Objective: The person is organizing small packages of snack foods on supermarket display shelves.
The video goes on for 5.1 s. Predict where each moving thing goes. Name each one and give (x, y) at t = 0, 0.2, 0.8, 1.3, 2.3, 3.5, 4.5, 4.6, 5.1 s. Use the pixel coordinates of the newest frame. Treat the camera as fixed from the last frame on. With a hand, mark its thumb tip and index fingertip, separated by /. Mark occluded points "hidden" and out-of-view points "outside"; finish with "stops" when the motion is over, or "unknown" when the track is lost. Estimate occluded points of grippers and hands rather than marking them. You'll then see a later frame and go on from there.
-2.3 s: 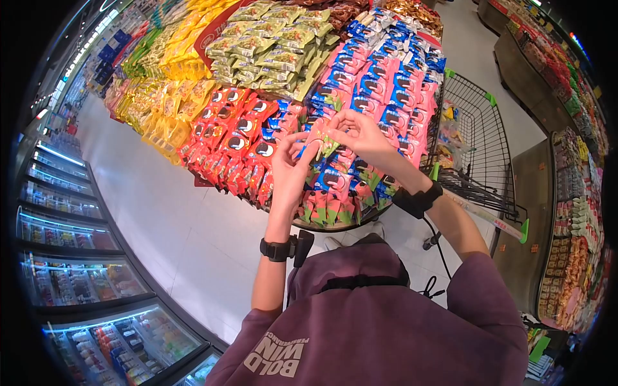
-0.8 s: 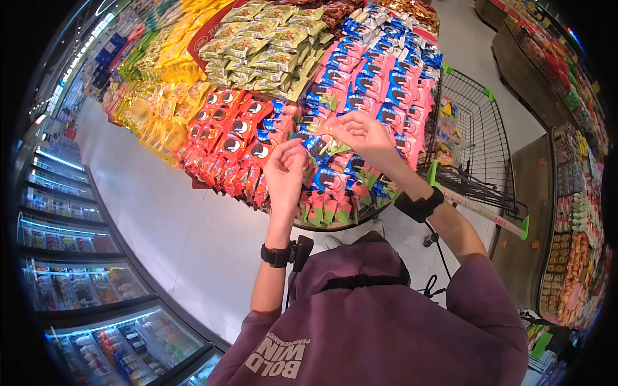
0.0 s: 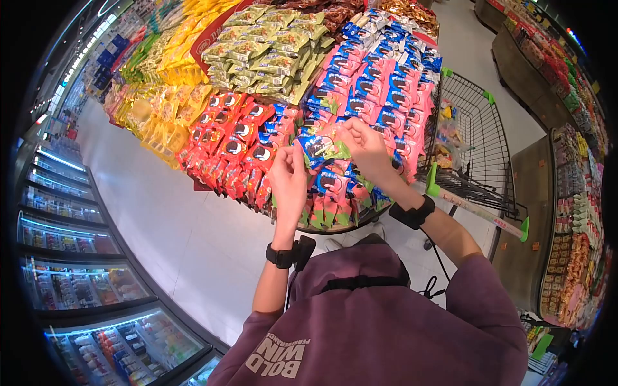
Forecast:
blue, pink and green Oreo packet: (323, 147) (323, 142) (325, 143) (326, 140) (325, 151) (334, 146) (307, 125) stops
left hand: (299, 146)/(302, 152) (299, 144)/(302, 149) (298, 149)/(299, 148) (302, 150)/(301, 141) (297, 145)/(301, 153) (303, 135)/(306, 142) (331, 162)/(320, 147) stops
right hand: (340, 129)/(341, 137) (341, 126)/(341, 135) (344, 130)/(343, 140) (347, 127)/(343, 137) (343, 135)/(343, 145) (338, 151)/(343, 129) (314, 127)/(314, 112) stops

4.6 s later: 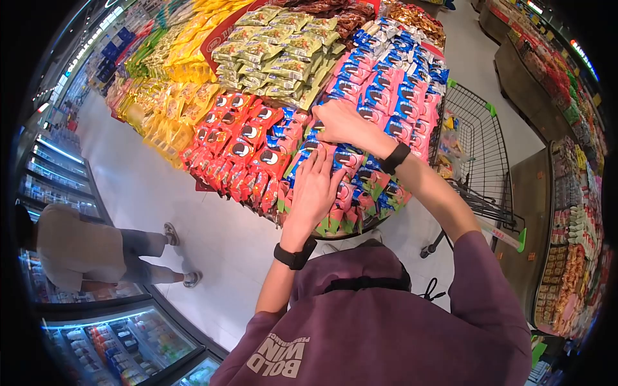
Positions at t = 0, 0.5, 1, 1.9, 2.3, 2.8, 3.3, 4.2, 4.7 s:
left hand: (341, 171)/(329, 154) (341, 173)/(327, 157) (339, 173)/(327, 159) (325, 157)/(320, 139) (325, 159)/(320, 141) (319, 162)/(319, 135) stops
right hand: (321, 134)/(322, 118) (319, 135)/(322, 116) (327, 141)/(324, 125) (330, 151)/(332, 143) (331, 156)/(336, 148) (337, 155)/(328, 139) (336, 144)/(329, 133) (336, 160)/(331, 139) (334, 158)/(332, 137)

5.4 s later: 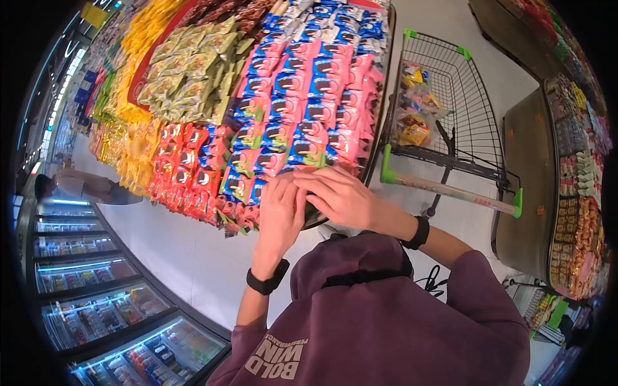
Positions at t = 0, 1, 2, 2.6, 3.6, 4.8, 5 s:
left hand: (303, 190)/(301, 180) (441, 170)/(433, 144) (433, 160)/(431, 143) (426, 156)/(426, 142) (415, 131)/(408, 133) (421, 128)/(417, 128) (423, 124)/(417, 125)
right hand: (310, 201)/(300, 182) (448, 199)/(449, 166) (422, 136)/(424, 133) (412, 135)/(414, 125) (421, 130)/(417, 127) (416, 119)/(414, 122) (421, 119)/(417, 122)

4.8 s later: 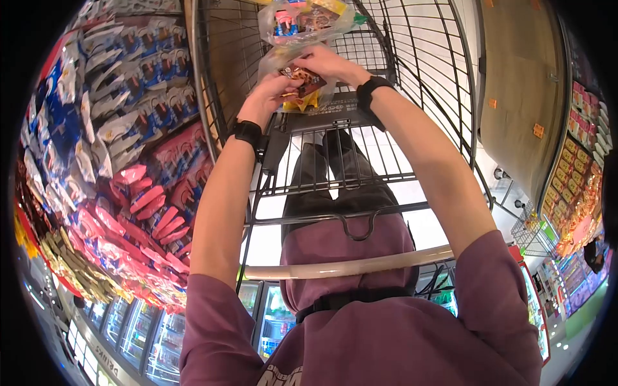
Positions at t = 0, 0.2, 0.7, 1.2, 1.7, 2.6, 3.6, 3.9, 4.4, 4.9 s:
brown chocolate chip cookie packet: (303, 81) (306, 82) (292, 83) (300, 86) (235, 112) outside outside (186, 385) (179, 381) (166, 375)
left hand: (303, 78)/(300, 75) (300, 76)/(295, 75) (288, 85)/(285, 80) (288, 76)/(293, 81) (171, 127)/(220, 103) outside/(168, 382) outside/(177, 383) (164, 384)/(174, 377) (165, 374)/(172, 371) (163, 372)/(164, 368)
right hand: (290, 64)/(292, 62) (294, 67)/(292, 69) (296, 84)/(289, 73) (295, 79)/(296, 66) (236, 61)/(250, 82) outside outside outside/(191, 385) outside (182, 384)/outside

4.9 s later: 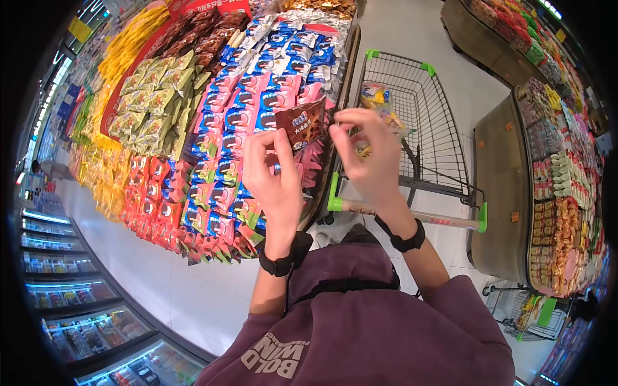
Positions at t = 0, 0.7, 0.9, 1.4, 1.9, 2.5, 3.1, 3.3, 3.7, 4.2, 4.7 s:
brown chocolate chip cookie packet: (304, 124) (314, 132) (310, 138) (314, 140) (319, 134) (319, 152) (322, 144) (322, 155) (307, 140) (315, 151) (315, 165)
left hand: (280, 133)/(280, 137) (276, 134)/(265, 129) (275, 135)/(282, 138) (277, 137)/(284, 146) (313, 149)/(300, 127) (302, 166)/(307, 150) (290, 144)/(286, 123) (313, 156)/(303, 141) (301, 147)/(289, 136) (311, 166)/(302, 145) (312, 177)/(305, 156)
right hand: (332, 130)/(343, 115) (339, 125)/(325, 124) (339, 126)/(331, 137) (347, 117)/(343, 127) (353, 121)/(349, 123) (358, 124)/(324, 123) (330, 139)/(331, 114) (324, 153)/(324, 118) (316, 155)/(320, 122) (322, 165)/(322, 139) (323, 171)/(326, 153)

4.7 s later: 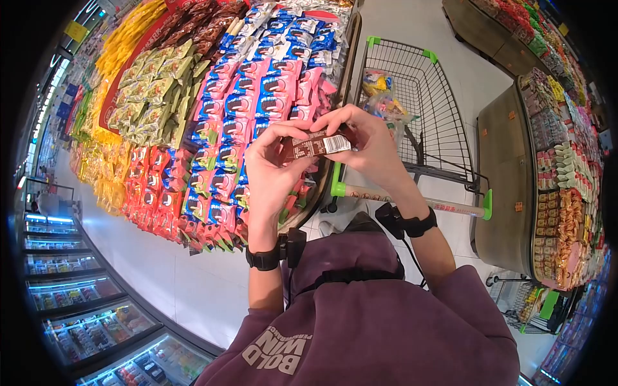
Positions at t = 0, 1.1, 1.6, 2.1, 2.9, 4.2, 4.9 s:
brown chocolate chip cookie packet: (318, 146) (311, 124) (309, 125) (312, 124) (308, 126) (308, 150) (325, 137)
left hand: (315, 159)/(307, 136) (311, 136)/(302, 117) (309, 138)/(301, 119) (312, 136)/(305, 117) (308, 138)/(299, 119) (307, 162)/(297, 140) (325, 152)/(312, 130)
right hand: (326, 152)/(329, 133) (323, 138)/(331, 109) (321, 139)/(328, 109) (323, 139)/(332, 109) (319, 141)/(327, 111) (317, 162)/(321, 139) (336, 154)/(338, 123)

